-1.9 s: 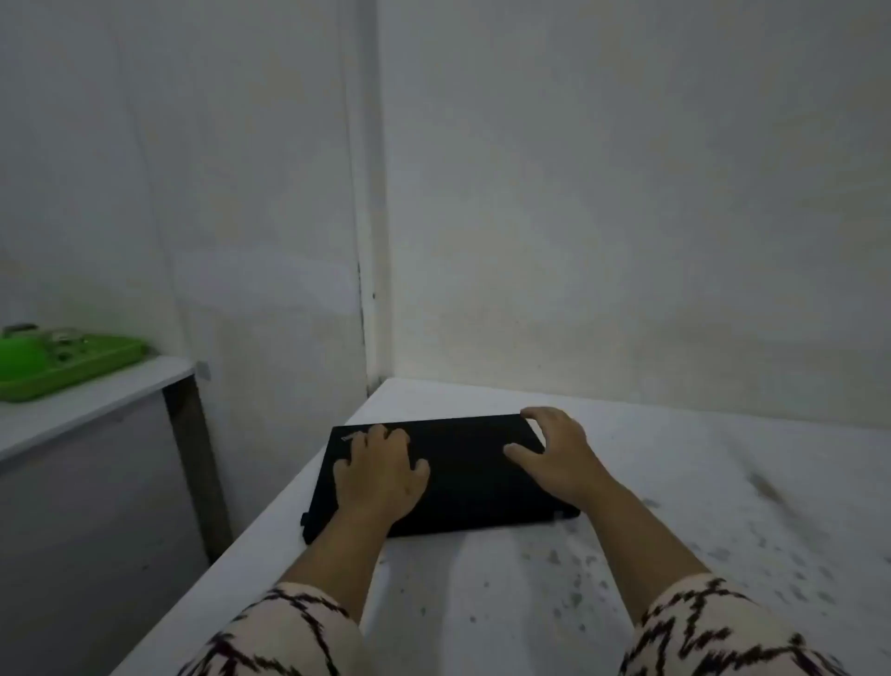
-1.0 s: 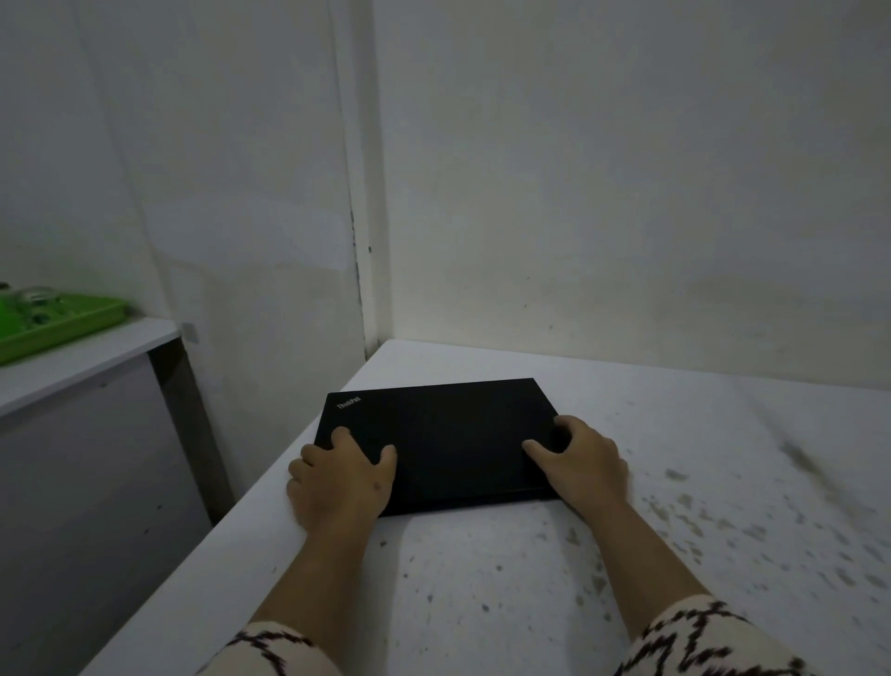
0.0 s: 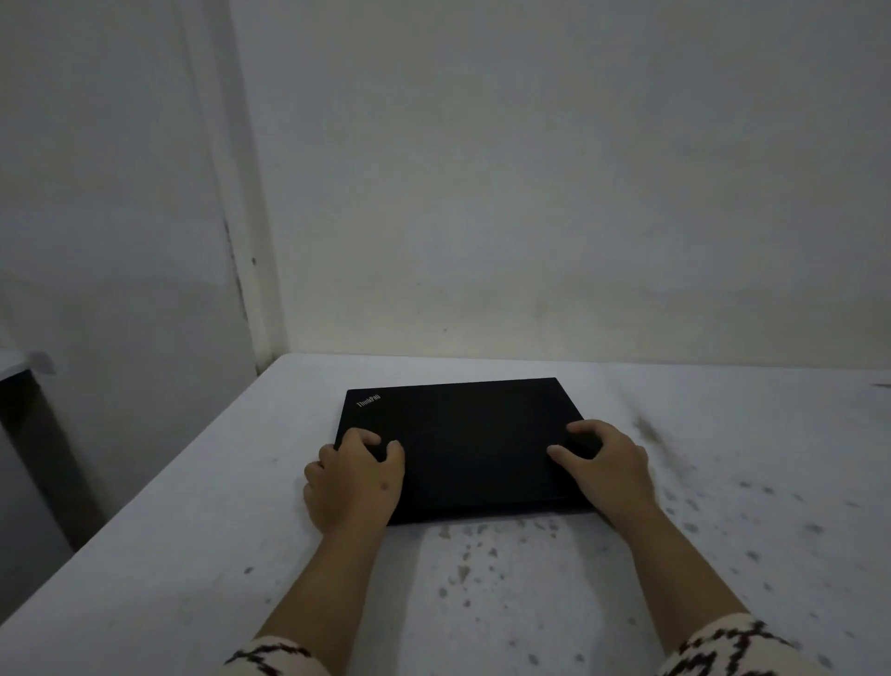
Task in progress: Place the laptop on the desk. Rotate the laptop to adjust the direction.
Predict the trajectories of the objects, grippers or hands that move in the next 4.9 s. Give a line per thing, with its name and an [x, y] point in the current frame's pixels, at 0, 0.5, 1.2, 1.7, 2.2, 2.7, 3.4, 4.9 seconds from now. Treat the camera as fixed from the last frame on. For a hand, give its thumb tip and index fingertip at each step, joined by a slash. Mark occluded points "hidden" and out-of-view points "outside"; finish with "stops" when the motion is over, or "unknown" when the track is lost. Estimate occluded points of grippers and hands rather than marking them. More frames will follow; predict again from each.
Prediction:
black ThinkPad laptop: [464, 446] [538, 454] [537, 460] [532, 465] [530, 470] [527, 466] [535, 464] [522, 459]
left hand: [391, 438]/[371, 438] [465, 437]/[455, 447] [497, 473]/[451, 447] [486, 459]/[448, 433] [483, 457]/[441, 439] [692, 559]/[534, 482] [658, 578]/[528, 477] [562, 563]/[469, 461]
right hand: [552, 443]/[566, 425] [627, 459]/[645, 444] [627, 466]/[661, 453] [619, 484]/[669, 472] [604, 502]/[645, 481] [604, 456]/[636, 427] [612, 458]/[649, 427] [588, 482]/[627, 499]

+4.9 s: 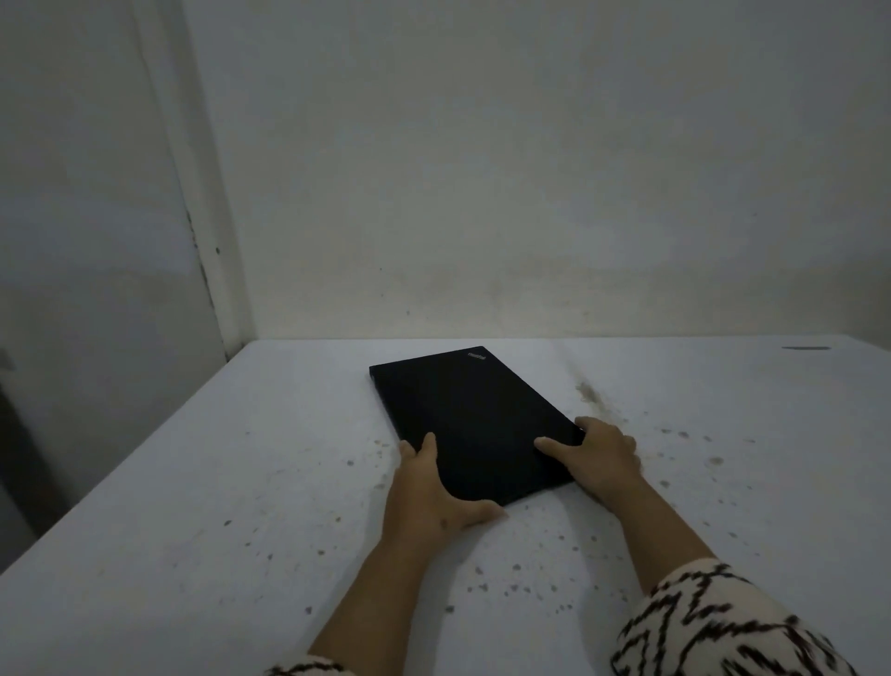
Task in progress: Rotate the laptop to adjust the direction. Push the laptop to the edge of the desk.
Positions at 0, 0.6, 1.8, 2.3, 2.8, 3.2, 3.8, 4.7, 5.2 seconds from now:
black ThinkPad laptop: [473, 417] [468, 428] [432, 426] [428, 415] [424, 412] [425, 409] [467, 419] [489, 428] [497, 406]
left hand: [505, 497]/[426, 421] [419, 515]/[397, 418] [406, 442]/[317, 425] [421, 447]/[338, 428] [425, 444]/[346, 424] [425, 440]/[344, 413] [432, 439]/[383, 390] [454, 486]/[394, 414] [464, 451]/[414, 393]
right hand: [530, 433]/[565, 447] [504, 469]/[551, 477] [466, 463]/[491, 426] [462, 420]/[506, 392] [486, 384]/[519, 373] [492, 376]/[517, 378] [544, 407]/[581, 406] [528, 471]/[594, 416] [531, 444]/[592, 400]

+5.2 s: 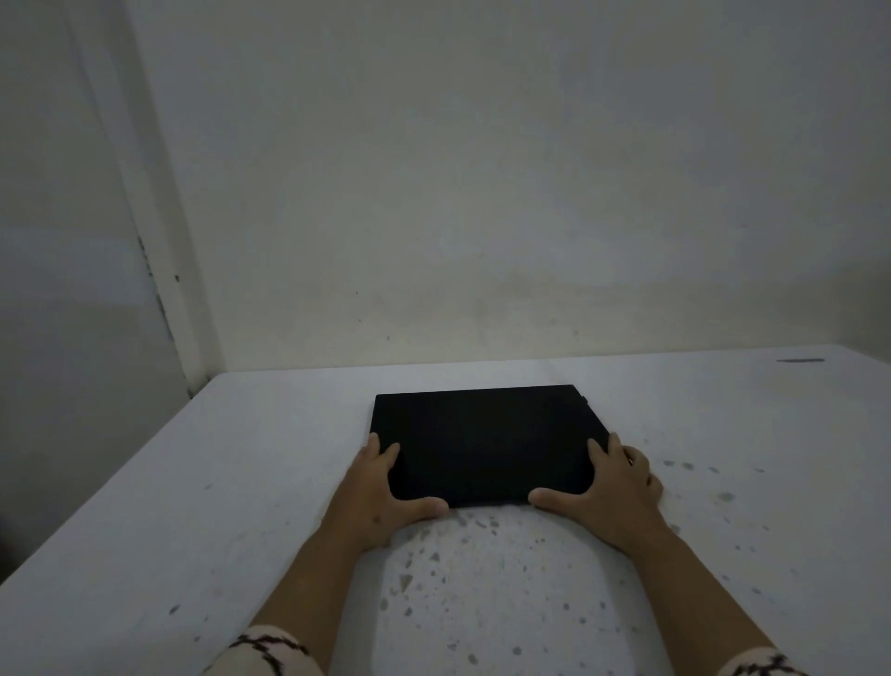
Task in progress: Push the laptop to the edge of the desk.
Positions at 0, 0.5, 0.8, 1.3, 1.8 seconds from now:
black ThinkPad laptop: [487, 445] [492, 411] [493, 397] [490, 386] [490, 386]
left hand: [452, 501]/[395, 432] [460, 454]/[410, 401] [462, 436]/[415, 387] [463, 421]/[417, 377] [465, 422]/[418, 378]
right hand: [526, 489]/[589, 433] [525, 448]/[580, 405] [524, 429]/[576, 391] [523, 414]/[570, 378] [519, 413]/[557, 380]

